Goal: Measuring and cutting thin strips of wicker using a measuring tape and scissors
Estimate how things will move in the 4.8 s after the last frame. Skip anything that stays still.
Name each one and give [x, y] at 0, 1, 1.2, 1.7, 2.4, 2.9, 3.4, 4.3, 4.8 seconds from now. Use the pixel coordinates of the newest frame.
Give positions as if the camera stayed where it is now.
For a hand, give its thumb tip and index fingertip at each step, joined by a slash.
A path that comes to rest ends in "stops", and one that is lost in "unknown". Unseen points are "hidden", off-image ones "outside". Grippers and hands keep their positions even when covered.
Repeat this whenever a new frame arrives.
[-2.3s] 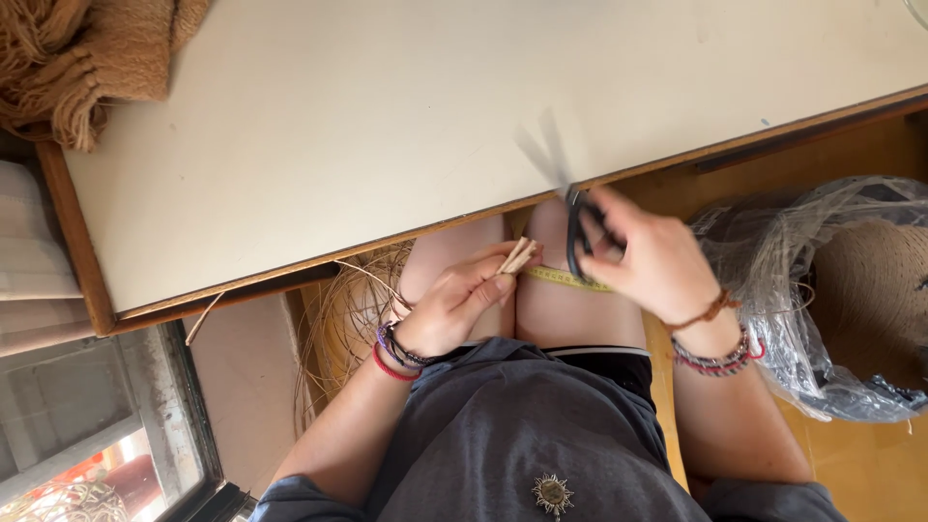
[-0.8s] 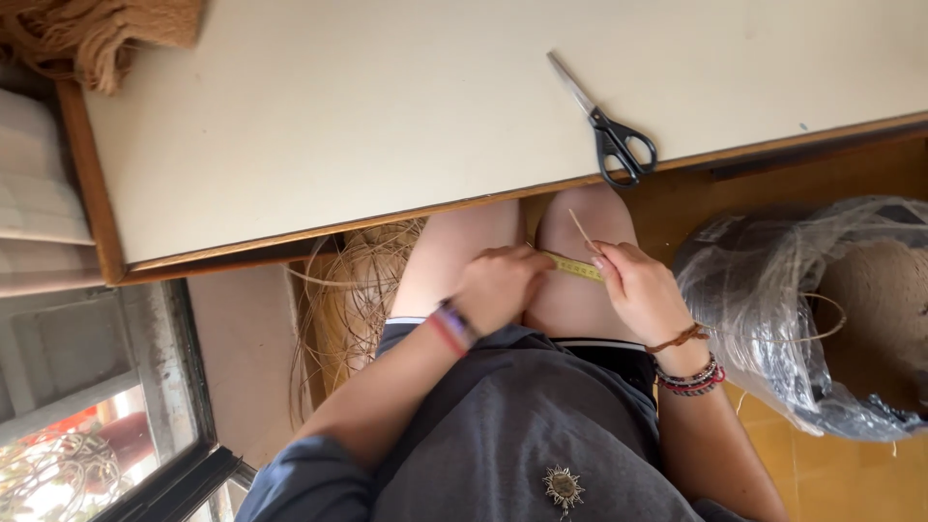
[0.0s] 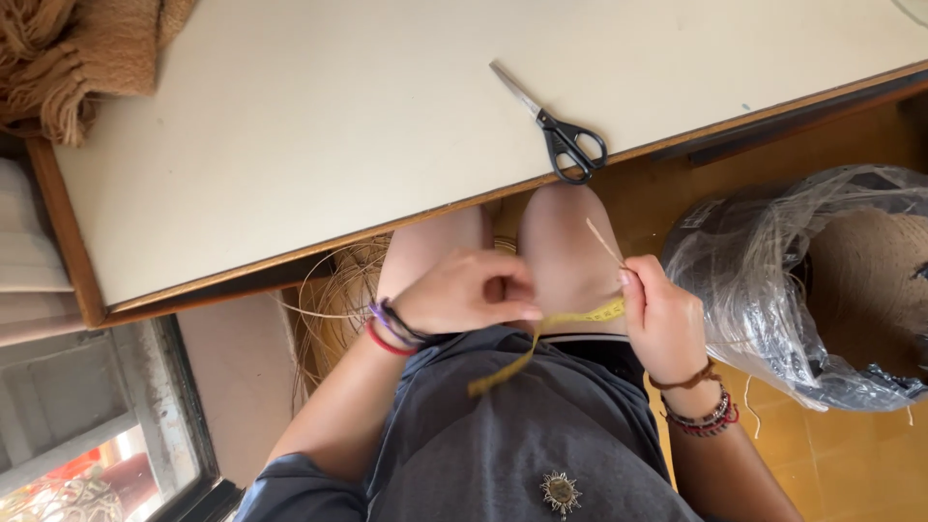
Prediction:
yellow measuring tape: [558, 318] [521, 321] [522, 311] [515, 296] [543, 336] [523, 321] [541, 310] [540, 319] [441, 304]
thin wicker strip: [605, 244] [527, 294] [513, 303] [514, 289] [543, 324] [527, 313] [545, 298] [547, 310] [567, 319]
left hand: [539, 314]/[534, 294] [496, 311]/[496, 304] [512, 319]/[507, 293] [446, 267]/[443, 256] [540, 326]/[533, 320] [451, 308]/[458, 296] [457, 301]/[461, 296] [490, 319]/[486, 293] [572, 333]/[561, 329]
right hand: [624, 277]/[624, 273] [561, 320]/[540, 329] [543, 324]/[536, 336] [573, 314]/[563, 320] [558, 327]/[548, 337] [606, 324]/[595, 327] [642, 317]/[641, 334] [626, 320]/[616, 323] [579, 332]/[575, 337]

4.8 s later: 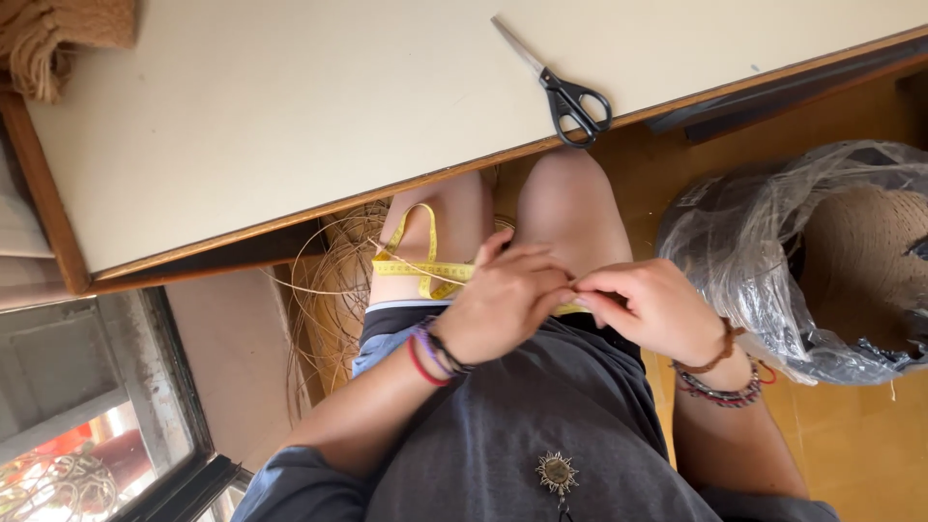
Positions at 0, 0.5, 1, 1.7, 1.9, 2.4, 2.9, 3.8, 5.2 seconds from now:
yellow measuring tape: [442, 270] [532, 275] [443, 263] [552, 284] [547, 282] [548, 288] [456, 264] [506, 273] [506, 273]
thin wicker strip: [571, 286] [547, 265] [577, 286] [566, 274] [564, 273] [562, 280] [583, 282] [573, 274] [544, 265]
left hand: [577, 298]/[564, 296] [459, 265]/[462, 273] [573, 290]/[572, 289] [509, 276]/[506, 278] [501, 275]/[497, 279] [510, 288]/[501, 287] [582, 289]/[578, 304] [536, 284]/[504, 227] [460, 279]/[446, 286]
right hand: [583, 298]/[578, 304] [636, 272]/[628, 282] [592, 291]/[581, 298] [630, 284]/[618, 291] [634, 283]/[621, 288] [622, 282]/[611, 282] [590, 284]/[579, 291] [623, 298]/[618, 295] [635, 268]/[631, 274]

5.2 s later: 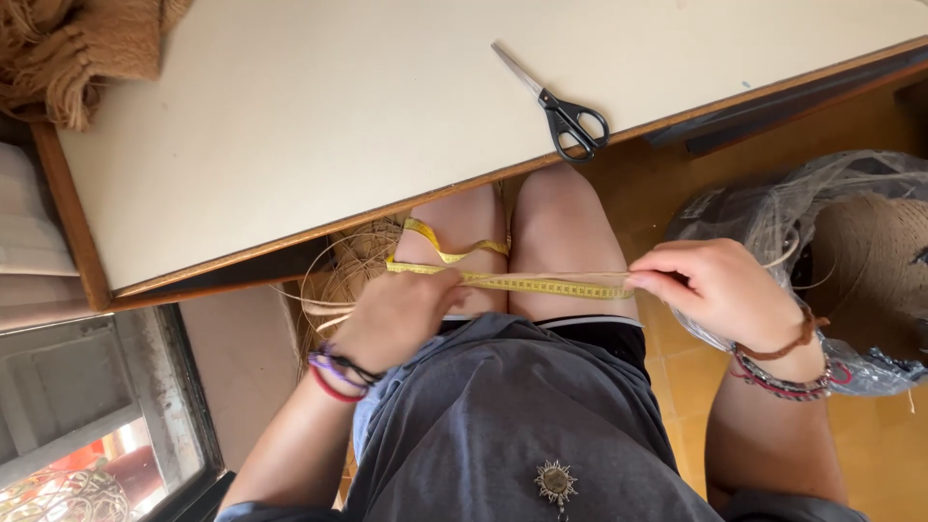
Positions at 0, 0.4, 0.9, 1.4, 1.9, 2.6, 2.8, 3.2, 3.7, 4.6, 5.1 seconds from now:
yellow measuring tape: [500, 283] [500, 283] [500, 283] [484, 280] [472, 278] [447, 272] [466, 241] [458, 230] [466, 230] [435, 209] [438, 209]
thin wicker strip: [548, 276] [548, 280] [535, 277] [494, 272] [486, 242] [502, 211] [475, 251] [513, 298] [521, 316] [491, 245] [493, 244]
left hand: [466, 290]/[453, 298] [526, 290]/[523, 291] [510, 284]/[503, 293] [467, 276]/[465, 275] [425, 265]/[412, 246] [562, 292]/[553, 287] [591, 324]/[584, 314] [541, 270]/[547, 250] [570, 285]/[588, 300] [534, 274]/[530, 270] [536, 261]/[539, 268]
right hand: [636, 277]/[633, 283] [578, 281]/[570, 289] [577, 259]/[564, 277] [517, 272]/[514, 278] [545, 257]/[541, 259] [558, 244]/[549, 242] [542, 271]/[533, 278] [582, 301]/[576, 322] [588, 315]/[583, 333] [539, 265]/[525, 258] [539, 265]/[526, 252]

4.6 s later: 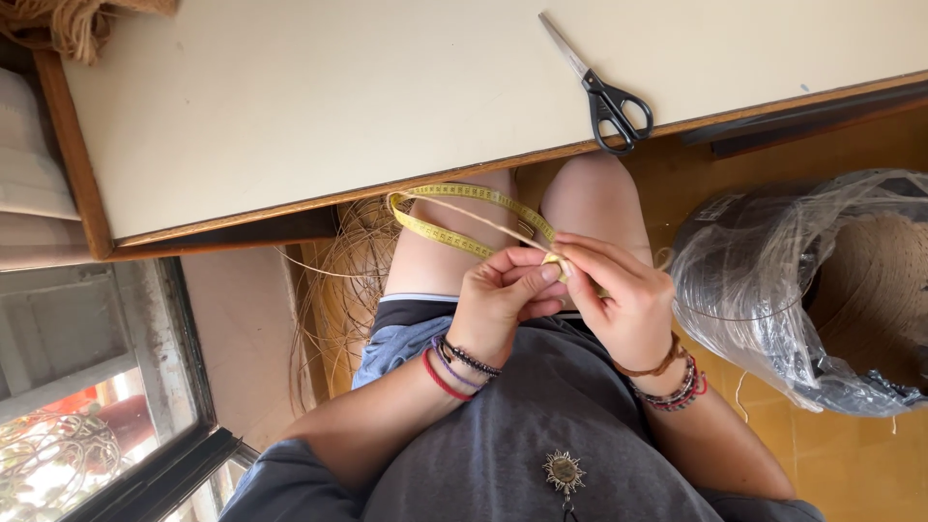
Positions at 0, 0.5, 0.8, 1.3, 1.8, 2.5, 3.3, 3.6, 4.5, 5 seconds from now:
yellow measuring tape: [467, 193] [470, 192] [540, 260] [548, 264] [577, 265] [554, 279] [584, 290] [576, 297] [567, 276] [543, 246]
thin wicker strip: [515, 233] [518, 233] [542, 251] [547, 256] [451, 275] [558, 272] [444, 273] [439, 268] [434, 279] [380, 252]
left hand: [556, 267]/[550, 262] [559, 254]/[560, 261] [517, 228]/[516, 234] [431, 206]/[428, 215] [584, 294]/[572, 283] [496, 265]/[487, 268] [580, 294]/[566, 288] [567, 290]/[554, 288] [555, 263]/[550, 263] [532, 215]/[527, 218]
right hand: [566, 261]/[552, 252] [567, 260]/[554, 246] [603, 282]/[581, 265] [670, 312]/[653, 309] [586, 298]/[585, 307] [631, 286]/[617, 289] [596, 295]/[584, 299] [600, 295]/[586, 300] [580, 266]/[567, 257] [617, 139]/[623, 93]

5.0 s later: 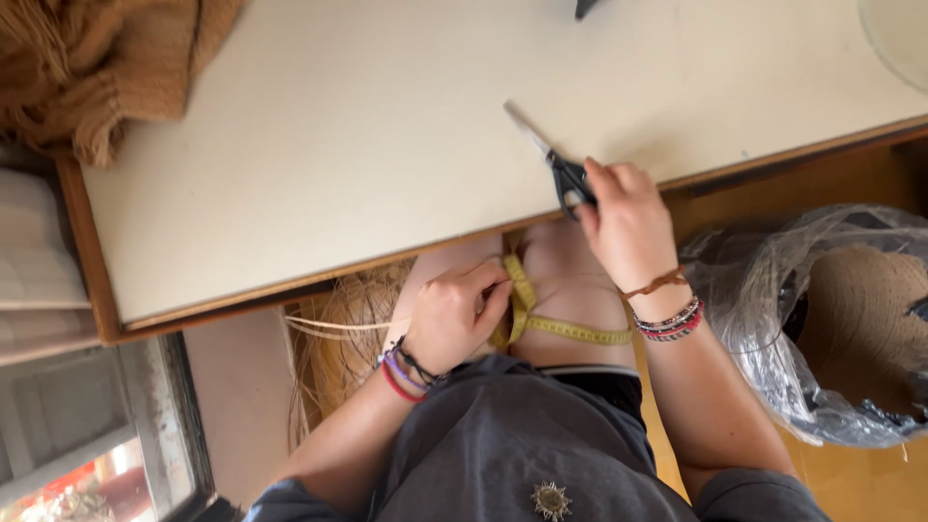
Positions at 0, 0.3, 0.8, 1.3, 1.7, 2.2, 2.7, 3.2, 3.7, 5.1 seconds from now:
black-handled scissors: [560, 165] [567, 185] [548, 325] [535, 331] [545, 310] [557, 167] stops
thin wicker strip: [370, 326] [359, 314] [364, 345] [453, 384] [357, 346] [510, 277] [507, 248] [509, 257] [491, 280] [556, 286]
thin wicker strip: hidden hidden hidden [576, 283] [571, 261] [565, 270] [546, 246] [521, 257] [512, 283] [578, 283]
left hand: [509, 284]/[505, 285] [482, 259]/[483, 266] [495, 288]/[505, 301] [502, 329]/[495, 365] [506, 299]/[497, 332] [509, 287]/[511, 318] [505, 260]/[519, 258] [534, 275]/[536, 267] [417, 246]/[427, 256] [471, 329]/[449, 304]
right hand: [584, 208]/[584, 169] [588, 224]/[590, 184] [542, 381]/[534, 329] [527, 376]/[527, 354] [527, 353]/[536, 330] [576, 200]/[580, 170] [558, 288]/[546, 288] [544, 314]/[527, 318] [606, 318]/[593, 322] [663, 339]/[659, 330]

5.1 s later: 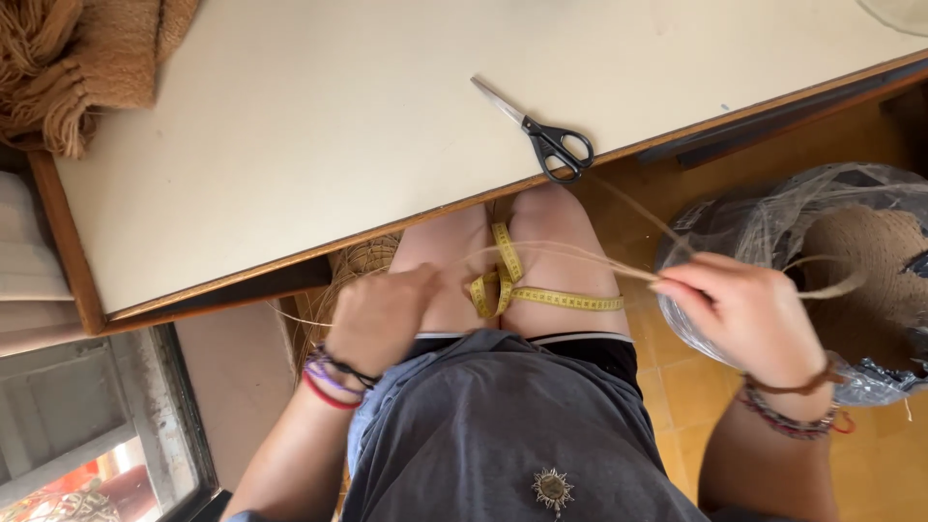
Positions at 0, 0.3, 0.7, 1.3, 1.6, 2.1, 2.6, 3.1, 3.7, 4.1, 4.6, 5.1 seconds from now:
thin wicker strip: [544, 249] [565, 289] [417, 335] [401, 310] [553, 272] [532, 264] [531, 272] [517, 265] [486, 277] [536, 274] [547, 262] [336, 340]
thin wicker strip: [566, 245] [587, 286] [569, 318] [573, 298] [582, 273] [568, 264] [566, 269] [567, 262] [545, 266] [556, 271] [582, 257] [549, 291]
left hand: [461, 299]/[438, 276] [521, 303]/[539, 279] [569, 330]/[566, 290] [537, 302]/[541, 299] [454, 300]/[446, 247] [442, 291]/[441, 274] [445, 305]/[435, 268] [428, 296]/[415, 294] [481, 324]/[468, 300] [485, 293]/[475, 305] [477, 293]/[477, 298] [522, 300]/[512, 308]
right hand: [653, 295]/[650, 287] [622, 297]/[619, 288] [584, 318]/[587, 311] [597, 301]/[597, 301] [635, 293]/[629, 288] [628, 286]/[627, 280] [624, 285]/[620, 281] [647, 285]/[640, 277] [590, 278]/[591, 277] [566, 299]/[547, 254] [625, 268]/[629, 252] [591, 289]/[586, 281]

